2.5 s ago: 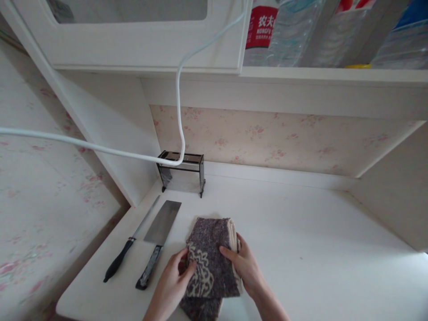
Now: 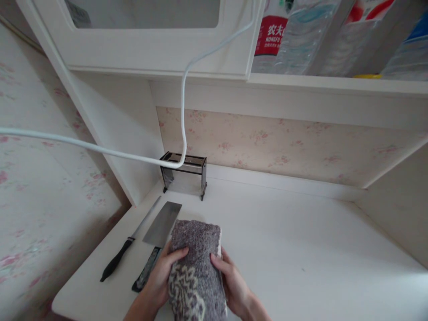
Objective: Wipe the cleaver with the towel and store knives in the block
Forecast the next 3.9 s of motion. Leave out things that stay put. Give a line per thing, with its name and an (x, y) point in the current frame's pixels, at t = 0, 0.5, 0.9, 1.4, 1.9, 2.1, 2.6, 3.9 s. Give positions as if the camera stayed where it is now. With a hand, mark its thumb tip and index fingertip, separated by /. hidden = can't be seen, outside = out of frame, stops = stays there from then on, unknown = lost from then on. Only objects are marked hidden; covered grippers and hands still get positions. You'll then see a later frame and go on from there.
purple patterned towel: (197, 267) (196, 253) (193, 255) (193, 255) (193, 255) (193, 255) (193, 255) (209, 249)
left hand: (188, 249)/(190, 234) (188, 240)/(183, 224) unknown
right hand: (213, 255)/(206, 243) (211, 259)/(217, 232) (240, 261)/(235, 270) (225, 302)/outside (227, 303)/outside (227, 303)/outside (225, 300)/outside (222, 287)/(215, 248)

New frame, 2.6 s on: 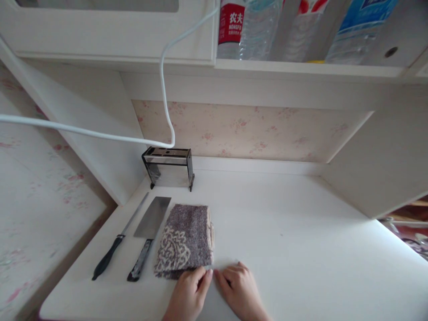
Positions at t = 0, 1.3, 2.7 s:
purple patterned towel: (185, 239) (200, 232) (227, 231)
steel cleaver: (150, 229) (151, 223) (232, 203)
left hand: (210, 272)/(206, 290) (152, 247)/(145, 248) (213, 277)/(218, 264)
right hand: (217, 269)/(223, 290) (214, 260)/(205, 229) (228, 241)/(229, 226)

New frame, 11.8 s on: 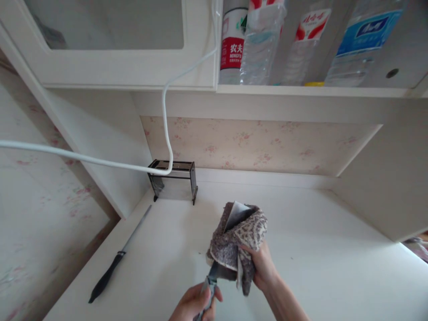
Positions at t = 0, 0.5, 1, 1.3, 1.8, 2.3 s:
purple patterned towel: (237, 241) (263, 210) (221, 254) (238, 236) (301, 220) (232, 256)
steel cleaver: (224, 259) (226, 241) (228, 228) (220, 258) (199, 241) (215, 223)
right hand: (235, 242)/(241, 226) (269, 208)/(261, 206) (221, 255)/(219, 247) (237, 231)/(236, 226) (306, 218)/(302, 210) (237, 256)/(231, 251)

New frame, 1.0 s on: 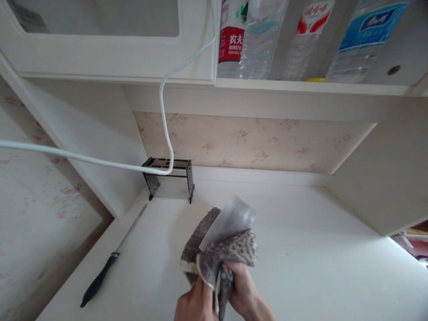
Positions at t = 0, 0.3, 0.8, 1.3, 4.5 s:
purple patterned towel: (219, 254) (236, 235) (300, 219) (230, 257) hidden
steel cleaver: (226, 227) (218, 258) (196, 241) (213, 223) (255, 251)
left hand: (202, 293)/(211, 270) (199, 298)/(213, 279) (195, 282)/(188, 282) (200, 279)/(203, 296) (265, 293)/(262, 286)
right hand: (219, 256)/(217, 247) (235, 231)/(234, 225) (305, 217)/(301, 209) (236, 257)/(229, 252) unknown

